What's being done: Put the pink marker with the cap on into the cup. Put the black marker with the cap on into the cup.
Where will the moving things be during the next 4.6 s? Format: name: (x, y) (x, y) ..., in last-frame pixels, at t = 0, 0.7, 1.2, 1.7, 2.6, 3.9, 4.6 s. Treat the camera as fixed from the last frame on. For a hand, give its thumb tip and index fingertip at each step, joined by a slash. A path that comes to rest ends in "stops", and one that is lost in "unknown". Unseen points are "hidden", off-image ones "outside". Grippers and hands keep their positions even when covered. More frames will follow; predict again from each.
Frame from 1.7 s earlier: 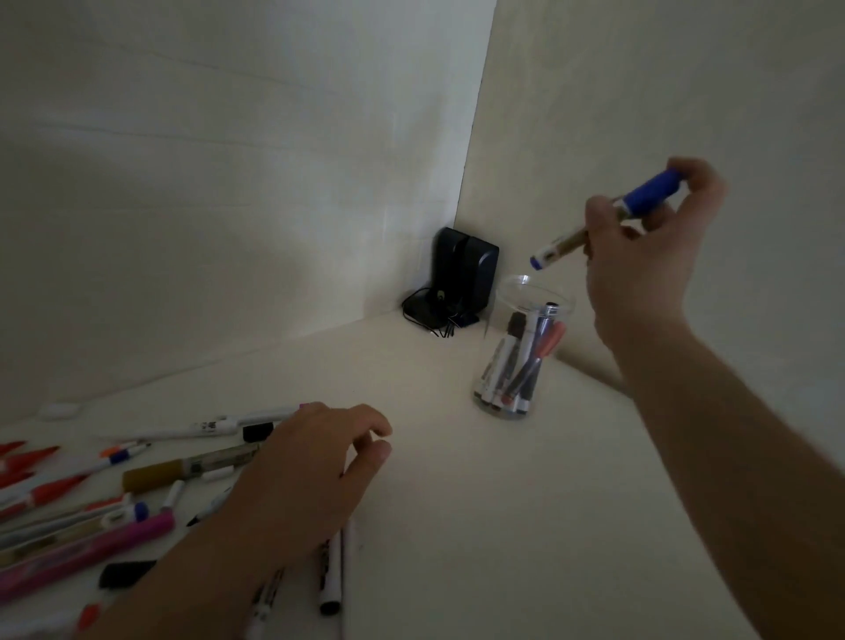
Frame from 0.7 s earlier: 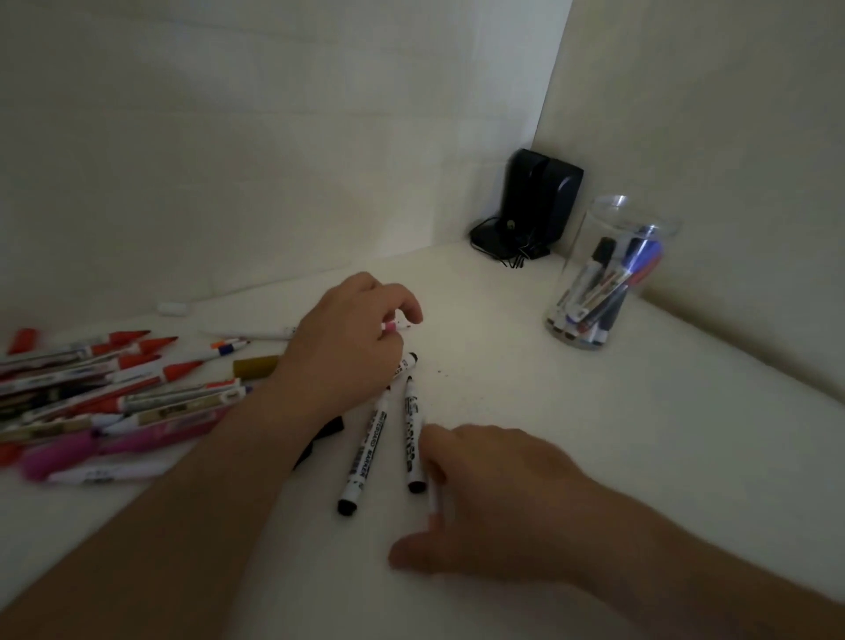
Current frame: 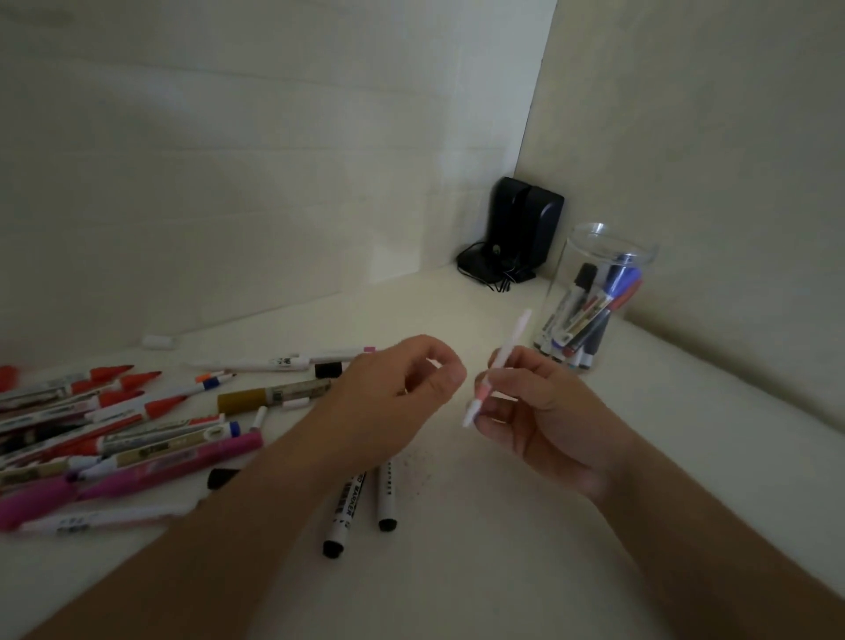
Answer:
thin white marker with pink band: (498, 368) (512, 358) (624, 267) (618, 283) (609, 312) stops
white marker with black tip: (385, 486) (385, 486) (385, 486) (423, 474) (315, 281) (384, 356) (372, 353)
black marker cap: (284, 492) (284, 492) (284, 492) (284, 492) (284, 492) (428, 318) (407, 322)
left hand: (464, 365)/(466, 368) (462, 396)/(437, 393) (447, 417)/(450, 419) (457, 425)/(419, 416) (315, 268)/(318, 283) (380, 364)/(373, 379) (371, 361)/(370, 389)
right hand: (477, 387)/(485, 372) (544, 332)/(525, 329) (627, 220)/(645, 206) (538, 265)/(545, 280) (401, 404)/(399, 407) (434, 310)/(429, 310) (411, 322)/(409, 311)

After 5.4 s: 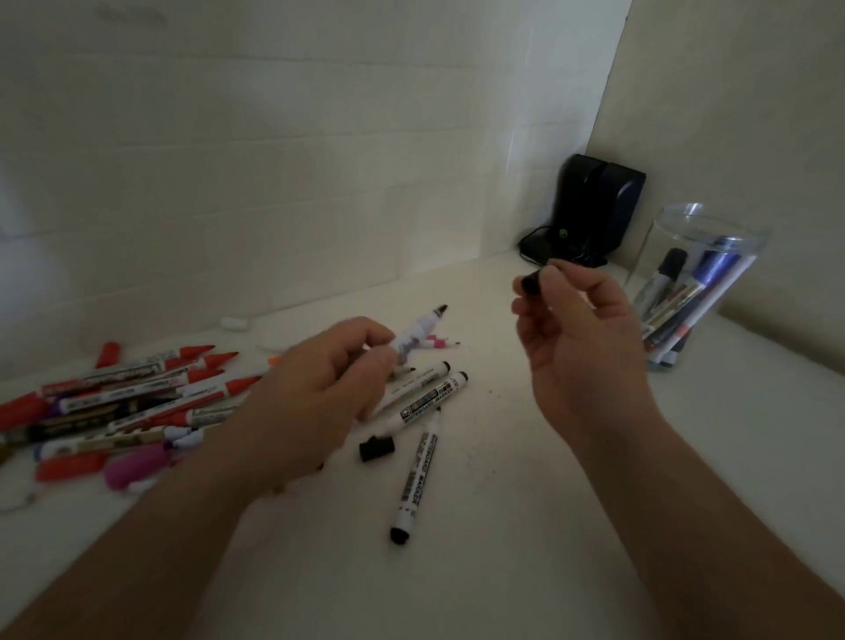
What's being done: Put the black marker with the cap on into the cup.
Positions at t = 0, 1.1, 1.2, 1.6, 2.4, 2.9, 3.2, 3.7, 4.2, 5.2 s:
white marker with black tip: (407, 342) (301, 356) (299, 356) (293, 348) (350, 376) (347, 375) (354, 381) (347, 375) (380, 360) (694, 289)
black marker cap: (533, 282) (352, 528) stops
black marker cap: (296, 461) (296, 461) (296, 461) (296, 461) (437, 324) (413, 332) (397, 338) (382, 332) (431, 318) (722, 246)
left hand: (387, 341)/(399, 363) (301, 361)/(297, 355) (303, 361)/(299, 356) (292, 355)/(288, 353) (352, 382)/(353, 375) (351, 384)/(350, 369) (360, 383)/(357, 394) (350, 384)/(342, 397) (367, 383)/(374, 372) (534, 428)/(551, 420)
right hand: (542, 281)/(542, 272) (391, 441)/(388, 435) (386, 435)/(375, 434) (261, 470)/(277, 444) (442, 316)/(425, 304) (422, 340)/(414, 320) (401, 341)/(412, 327) (381, 333)/(392, 330) (443, 313)/(449, 310) (734, 210)/(733, 259)

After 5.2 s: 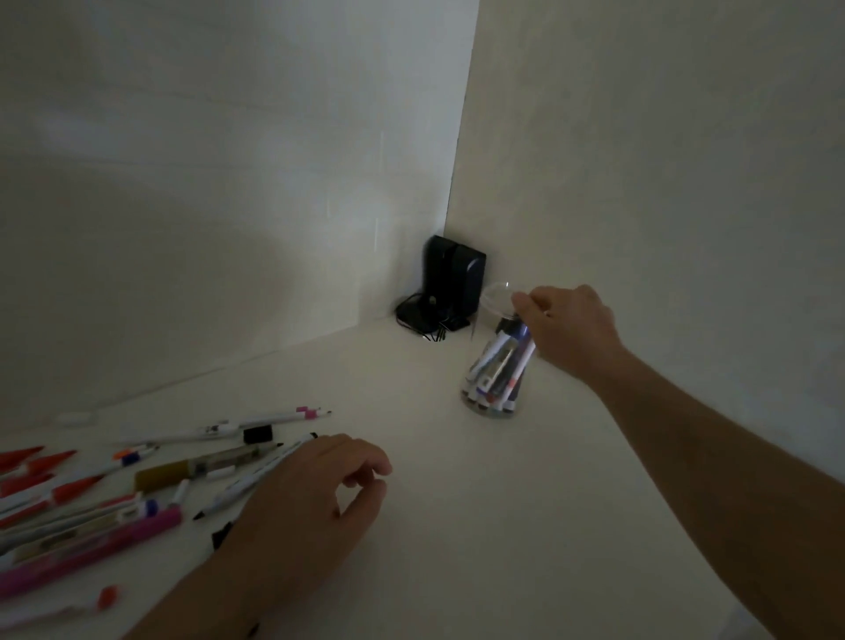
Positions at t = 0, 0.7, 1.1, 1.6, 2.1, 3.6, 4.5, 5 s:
white marker with black tip: hidden (237, 581) (290, 563) (271, 455) (247, 481) (242, 480) (293, 476) (307, 470)
black marker cap: (195, 628) (195, 628) (195, 628) (195, 628) (195, 628) (195, 628) (195, 628) (219, 573)
black marker cap: hidden (224, 539) (219, 554) (191, 446) (207, 457) (234, 460) hidden hidden
left hand: (378, 488)/(389, 479) (218, 525)/(219, 524) (245, 557)/(234, 536) (207, 454)/(211, 427) (225, 476)/(209, 451) (223, 446)/(250, 442) (153, 540)/(184, 544) (246, 575)/(226, 531)
right hand: (523, 292)/(531, 327) (270, 532)/(239, 528) (294, 579)/(321, 552) (315, 459)/(301, 441) (296, 474)/(281, 464) (284, 467)/(278, 463) (324, 460)/(314, 458) (330, 452)/(322, 452)

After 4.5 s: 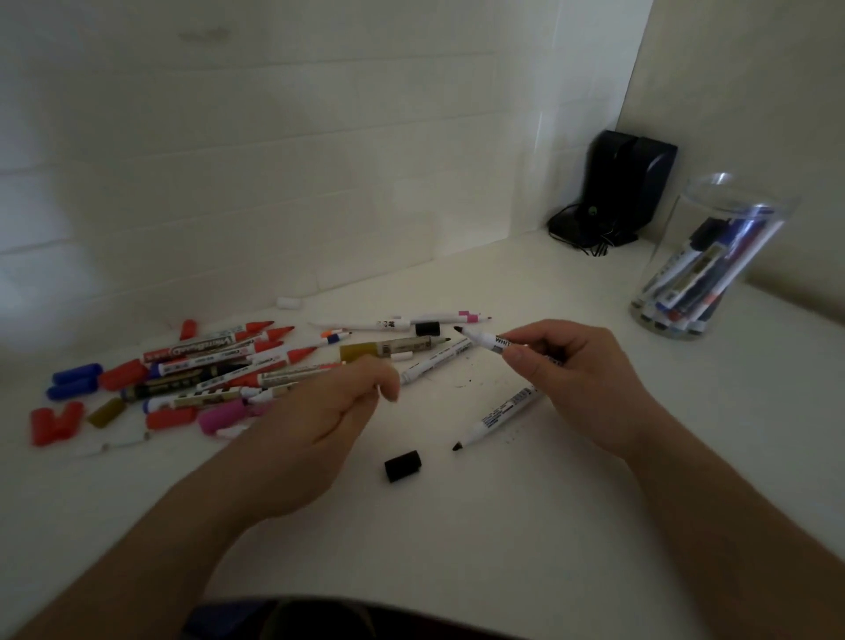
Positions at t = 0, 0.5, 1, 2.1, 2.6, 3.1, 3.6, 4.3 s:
white marker with black tip: (504, 347) (510, 344) (511, 344) (528, 350) (524, 348) (720, 187) (714, 204) hidden
black marker cap: (403, 466) (415, 431) (450, 329) (472, 340) (474, 333) (788, 100) (764, 154) hidden
black marker cap: hidden hidden (406, 296) (426, 323) (424, 326) (485, 353) (482, 353) (451, 309)
left hand: (377, 389)/(400, 397) (439, 436)/(425, 396) (449, 340)/(424, 295) (455, 323)/(450, 315) (456, 313)/(460, 328) (506, 357)/(531, 308) (508, 361)/(500, 347) (457, 313)/(456, 302)
right hand: (507, 350)/(499, 345) (511, 343)/(505, 342) (525, 345)/(510, 337) (513, 352)/(506, 339) (520, 344)/(505, 339) (722, 169)/(729, 161) (745, 160)/(759, 138) (507, 425)/(494, 405)

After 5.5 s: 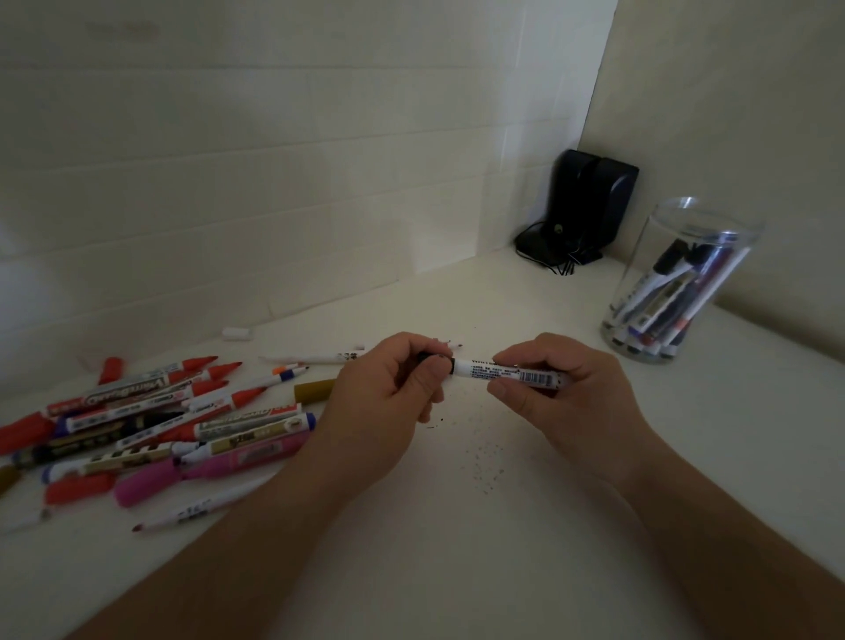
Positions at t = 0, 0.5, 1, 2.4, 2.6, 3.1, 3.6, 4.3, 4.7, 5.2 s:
white marker with black tip: (502, 373) (494, 381) (495, 385) (463, 437) (462, 440) (463, 442) (487, 399) (478, 370) (481, 368) (488, 376)
black marker cap: (440, 364) (427, 367) (434, 370) (367, 479) stops
black marker cap: (392, 361) (392, 361) (392, 361) (392, 361) (392, 361) (394, 360) (416, 278) (426, 322) (427, 322) (447, 343)
left hand: (436, 359)/(451, 355) (429, 366)/(449, 362) (444, 364)/(439, 375) (379, 475)/(370, 461) (388, 473)/(378, 456) (403, 353)/(398, 346) (416, 279)/(415, 273) (413, 316)/(414, 319) (419, 321)/(416, 319) (448, 346)/(429, 346)
right hand: (491, 385)/(494, 364) (482, 389)/(483, 375) (494, 395)/(485, 386) (464, 449)/(459, 424) (461, 450)/(456, 423) (461, 449)/(456, 423) (479, 407)/(481, 403) (482, 380)/(475, 370) (487, 376)/(479, 369) (487, 376)/(481, 377)

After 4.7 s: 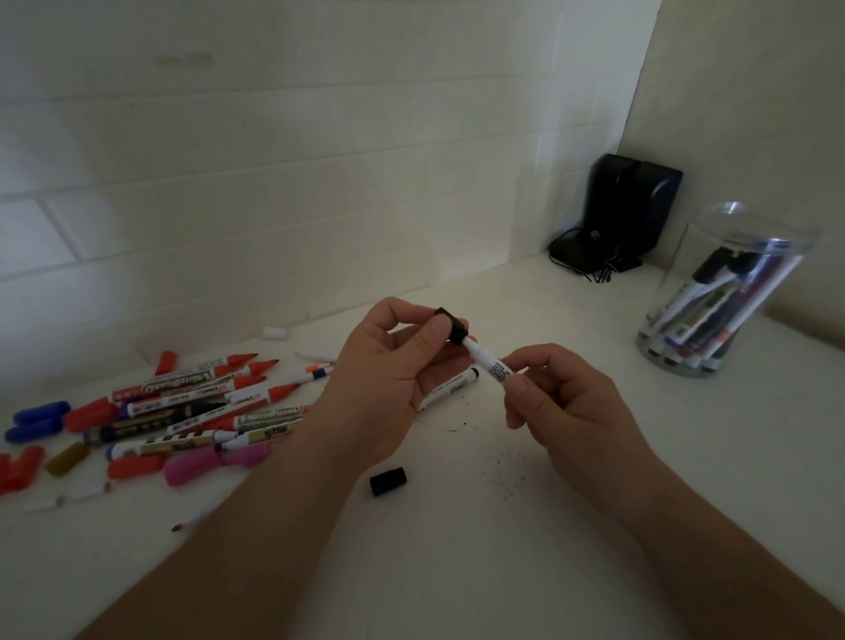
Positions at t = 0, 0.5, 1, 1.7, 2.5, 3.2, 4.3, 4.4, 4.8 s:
white marker with black tip: (502, 373) (508, 381) (607, 361) (727, 281) hidden hidden hidden hidden hidden
white marker with black tip: (445, 388) (445, 388) (445, 388) (445, 388) (432, 415) (471, 362) (464, 361) (454, 362) (442, 367)
black marker cap: (388, 482) (388, 482) (388, 482) (388, 482) (390, 481) (392, 350) (413, 334) (409, 331) (402, 336)
black marker cap: (450, 326) (469, 348) (603, 279) hidden hidden hidden hidden hidden hidden
left hand: (441, 325)/(439, 323) (470, 351)/(451, 349) (513, 379)/(529, 317) (462, 356)/(478, 336) (385, 466)/(376, 449) (404, 366)/(390, 351) (392, 313)/(429, 327) (397, 301)/(424, 325) (393, 307)/(402, 335)
right hand: (509, 381)/(501, 375) (509, 382)/(502, 383) (597, 318)/(609, 244) (745, 216)/(760, 226) (425, 420)/(425, 395) (473, 370)/(464, 358) (457, 356)/(449, 344) (450, 355)/(440, 354) (439, 359)/(427, 362)

